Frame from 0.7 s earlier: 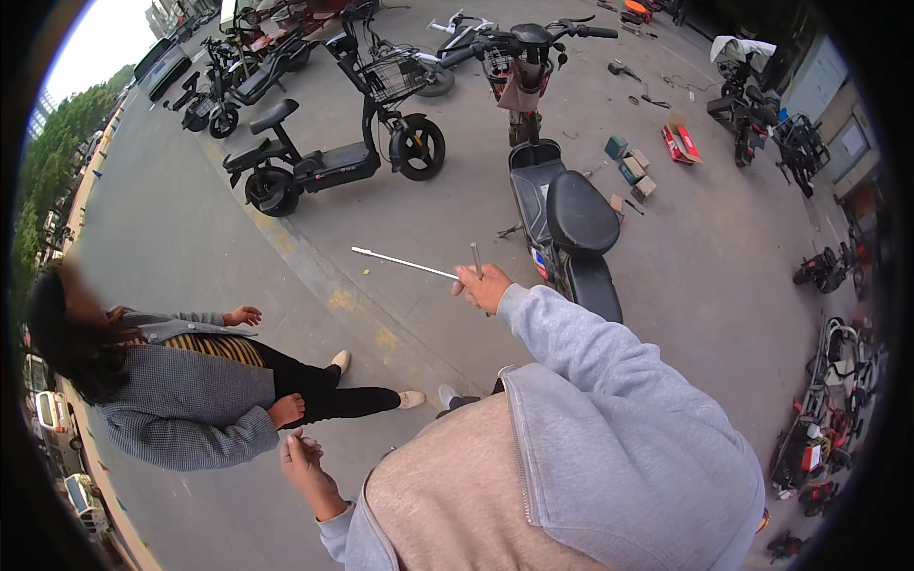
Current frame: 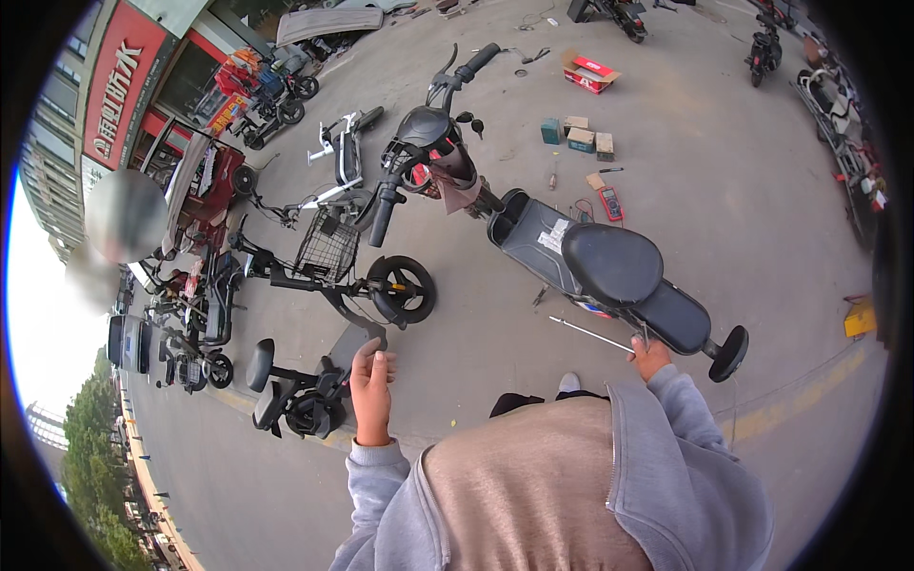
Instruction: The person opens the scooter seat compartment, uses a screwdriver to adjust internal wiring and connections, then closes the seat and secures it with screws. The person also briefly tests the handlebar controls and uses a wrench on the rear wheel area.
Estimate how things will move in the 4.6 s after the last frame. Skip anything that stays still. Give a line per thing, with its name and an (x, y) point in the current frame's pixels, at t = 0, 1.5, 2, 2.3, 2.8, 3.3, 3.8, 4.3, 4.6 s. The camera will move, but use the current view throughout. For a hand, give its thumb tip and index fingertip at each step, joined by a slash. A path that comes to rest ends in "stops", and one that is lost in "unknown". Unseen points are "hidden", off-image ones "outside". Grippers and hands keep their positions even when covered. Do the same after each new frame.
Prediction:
metal T-handle socket wrench: (603, 338) (488, 453) (480, 443) (479, 442) (476, 446) (483, 448) (483, 450) (540, 440) (579, 417)
left hand: (380, 354)/(380, 341) (470, 103)/(462, 115) (473, 100)/(462, 112) (472, 101)/(463, 113) (471, 94)/(457, 107) (470, 100)/(461, 111) (465, 102)/(460, 113) (450, 94)/(438, 105) (424, 86)/(420, 98)
right hand: (635, 341)/(633, 359) (480, 469)/(464, 463) (473, 458)/(457, 453) (471, 457)/(455, 452) (467, 461)/(452, 456) (473, 462)/(458, 458) (475, 464)/(460, 460) (533, 455)/(519, 453) (572, 426)/(559, 425)

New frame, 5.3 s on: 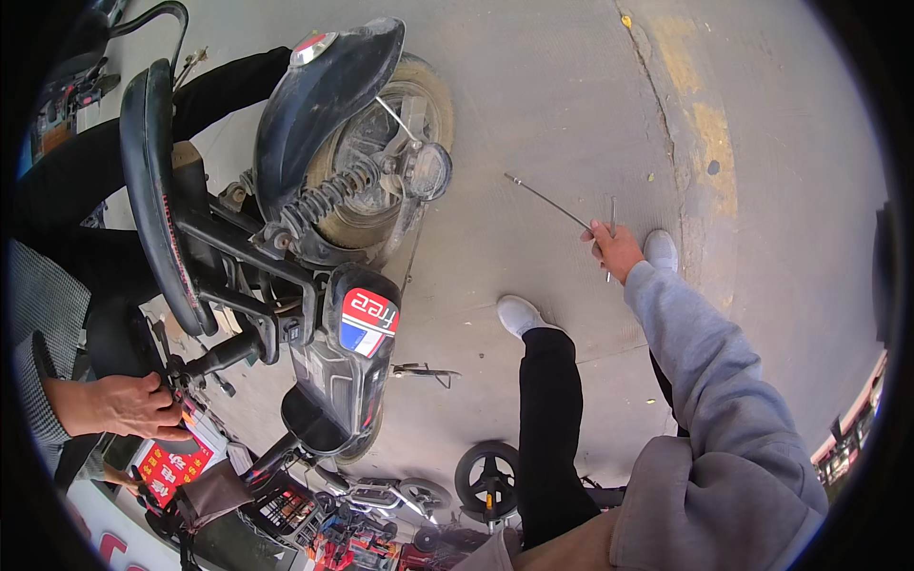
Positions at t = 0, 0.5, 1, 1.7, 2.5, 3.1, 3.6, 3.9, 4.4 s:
metal T-handle socket wrench: (566, 213) (565, 201) (532, 209) (524, 200) (514, 215) (527, 203) (544, 182) (543, 174) (541, 183)
left hand: (223, 554)/(232, 553) (224, 559)/(232, 560) (448, 179)/(459, 180) (447, 155)/(456, 157) (559, 216)/(577, 255) (454, 168)/(447, 149) (456, 153)/(452, 142) (461, 150)/(454, 141) (465, 146)/(465, 135)
right hand: (589, 222)/(585, 242) (584, 212)/(590, 228) (574, 234)/(577, 242) (551, 230)/(557, 242) (547, 246)/(542, 240) (561, 248)/(567, 238) (600, 234)/(599, 207) (592, 218)/(604, 206) (572, 219)/(585, 212)

